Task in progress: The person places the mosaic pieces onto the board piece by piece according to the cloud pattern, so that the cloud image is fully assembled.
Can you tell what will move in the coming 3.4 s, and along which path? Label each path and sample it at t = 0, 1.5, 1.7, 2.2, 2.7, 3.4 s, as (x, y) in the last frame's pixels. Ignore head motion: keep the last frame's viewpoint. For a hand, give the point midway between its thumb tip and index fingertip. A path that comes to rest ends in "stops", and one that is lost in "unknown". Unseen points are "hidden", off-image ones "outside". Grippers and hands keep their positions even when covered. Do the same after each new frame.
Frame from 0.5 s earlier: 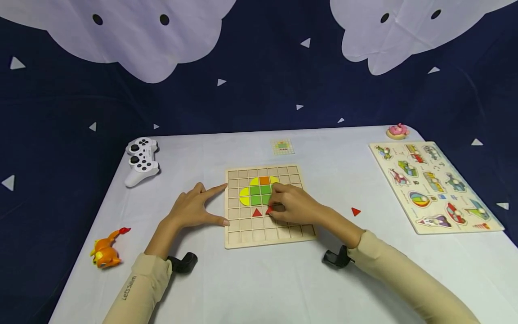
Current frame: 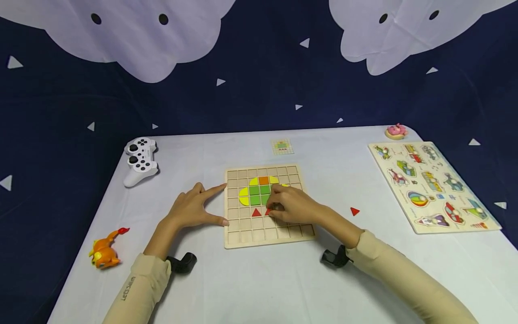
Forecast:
red triangle mosaic piece: (355, 212) hidden (355, 211) (351, 211) (329, 207) (284, 209)
right hand: (269, 212) (349, 208) (355, 211) (353, 214) (331, 209) (285, 211)

